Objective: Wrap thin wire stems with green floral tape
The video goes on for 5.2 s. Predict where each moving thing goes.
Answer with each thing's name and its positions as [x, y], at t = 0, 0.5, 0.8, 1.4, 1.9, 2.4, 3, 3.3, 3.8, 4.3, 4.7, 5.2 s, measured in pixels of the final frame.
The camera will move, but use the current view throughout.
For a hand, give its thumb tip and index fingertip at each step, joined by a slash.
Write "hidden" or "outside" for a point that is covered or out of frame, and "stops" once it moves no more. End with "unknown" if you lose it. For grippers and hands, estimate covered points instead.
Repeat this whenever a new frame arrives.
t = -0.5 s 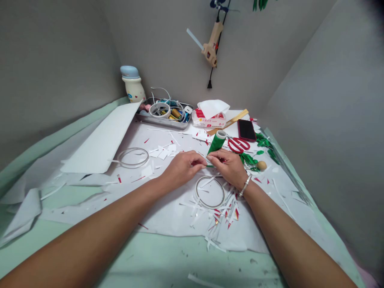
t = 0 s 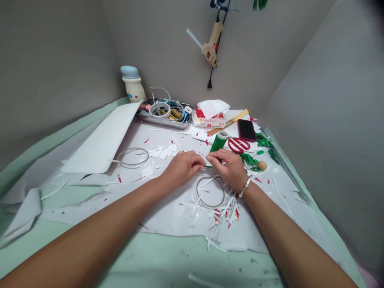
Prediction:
thin green-wrapped wire stem: [208, 166] [211, 163] [205, 156] [206, 157] [210, 166] [209, 167] [210, 165] [202, 157] [205, 155] [208, 159] [207, 167] [202, 163]
left hand: [200, 166]/[205, 167] [203, 166]/[208, 165] [198, 159]/[201, 158] [199, 159]/[202, 159] [201, 166]/[207, 167] [200, 168]/[206, 168] [201, 166]/[207, 167] [194, 159]/[199, 159] [197, 157]/[201, 157] [201, 162]/[205, 161] [198, 167]/[203, 168] [196, 164]/[202, 164]
right hand: [209, 159]/[206, 161] [211, 157]/[208, 160] [206, 165]/[202, 167] [209, 161]/[205, 164] [210, 158]/[207, 160] [210, 158]/[208, 160] [211, 158]/[207, 160] [203, 168]/[200, 169] [205, 167]/[201, 168] [209, 160]/[206, 162] [208, 160]/[205, 162] [205, 164]/[201, 166]

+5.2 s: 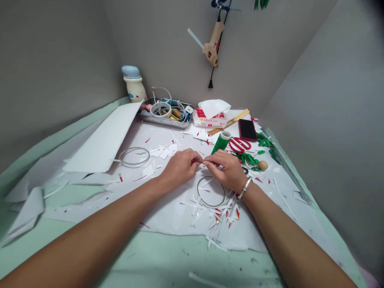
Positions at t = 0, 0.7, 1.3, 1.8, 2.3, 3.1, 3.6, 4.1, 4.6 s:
thin green-wrapped wire stem: [203, 162] [208, 167] [209, 167] [202, 162] [204, 158] [212, 166] [210, 167] stops
right hand: [206, 164]/[202, 166] [209, 159]/[207, 161] [211, 159]/[207, 161] [205, 166]/[202, 166] [204, 168]/[201, 169] [213, 157]/[210, 159] [212, 157]/[208, 159] [211, 158]/[207, 161] [210, 160]/[205, 162]

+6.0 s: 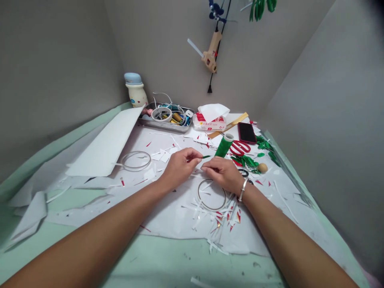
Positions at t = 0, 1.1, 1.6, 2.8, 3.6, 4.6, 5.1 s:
thin green-wrapped wire stem: [206, 157] [204, 156] [203, 157] [209, 170] [208, 159] [209, 165] [210, 170]
left hand: [199, 159]/[202, 159] [198, 161]/[201, 156] [198, 160]/[201, 161] [199, 169]/[205, 170] [201, 161]/[204, 161] [202, 166]/[206, 166] [201, 170]/[206, 172]
right hand: [205, 169]/[201, 171] [205, 172]/[203, 174] [206, 172]/[205, 175] [210, 161]/[207, 164] [208, 165]/[204, 167] [211, 160]/[207, 163] [211, 161]/[207, 164]

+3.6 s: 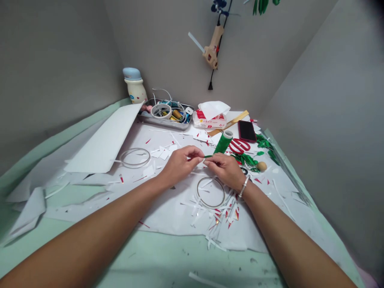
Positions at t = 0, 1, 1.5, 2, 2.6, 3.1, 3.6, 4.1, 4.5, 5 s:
thin green-wrapped wire stem: [208, 157] [209, 163] [210, 168] [202, 160] [202, 157] [207, 158] [210, 166] [208, 169] [203, 156] [203, 155]
left hand: [200, 159]/[203, 159] [202, 164]/[206, 164] [200, 168]/[205, 170] [196, 161]/[200, 161] [196, 159]/[199, 159] [201, 160]/[203, 160] [201, 167]/[205, 167] [200, 168]/[204, 170] [196, 158]/[199, 158] [197, 157]/[200, 157]

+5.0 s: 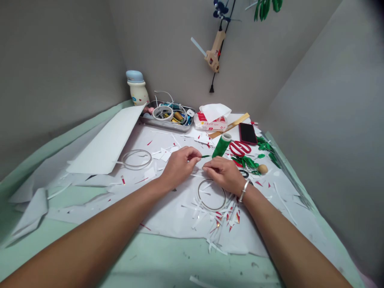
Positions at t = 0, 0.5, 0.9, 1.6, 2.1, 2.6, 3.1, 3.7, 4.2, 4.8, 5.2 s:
thin green-wrapped wire stem: [205, 157] [208, 158] [212, 170] [210, 161] [212, 168] [210, 169] [205, 165] [207, 169] [211, 170] [209, 167] [213, 164]
left hand: [199, 159]/[201, 159] [201, 160]/[203, 160] [203, 170]/[207, 171] [204, 163]/[206, 163] [205, 168]/[209, 169] [202, 168]/[206, 170] [200, 166]/[204, 167] [200, 168]/[204, 169] [204, 170]/[208, 171] [204, 168]/[207, 164] [207, 168]/[210, 170]
right hand: [206, 169]/[202, 171] [208, 167]/[205, 168] [212, 161]/[209, 163] [211, 163]/[207, 165] [213, 161]/[209, 163] [213, 161]/[210, 163] [208, 167]/[205, 169] [209, 165]/[206, 168] [212, 161]/[209, 163] [211, 160]/[207, 162] [211, 163]/[208, 165]

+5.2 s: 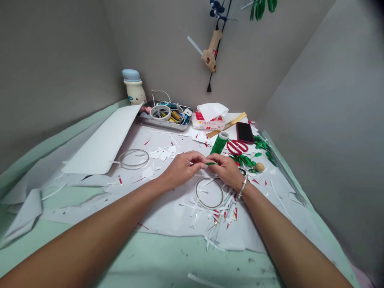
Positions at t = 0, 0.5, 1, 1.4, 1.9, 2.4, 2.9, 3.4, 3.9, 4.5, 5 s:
thin green-wrapped wire stem: [210, 163] [210, 169] [208, 171] [200, 157] [201, 156] [202, 156] [204, 154] [206, 155] [208, 159] stops
left hand: [204, 167]/[208, 168] [203, 170]/[206, 172] [200, 171]/[204, 173] [194, 159]/[196, 160] [194, 159]/[197, 159] [196, 158]/[198, 159] [197, 156]/[199, 156] [199, 158]/[201, 158] [203, 160]/[204, 161] stops
right hand: [208, 161]/[205, 164] [210, 159]/[208, 162] [208, 161]/[205, 163] [203, 167]/[201, 169] [202, 170]/[199, 171] [203, 169]/[200, 170] [204, 168]/[201, 170] [206, 166]/[202, 168] [208, 162]/[204, 164] [207, 165]/[203, 167] [209, 162]/[205, 164]

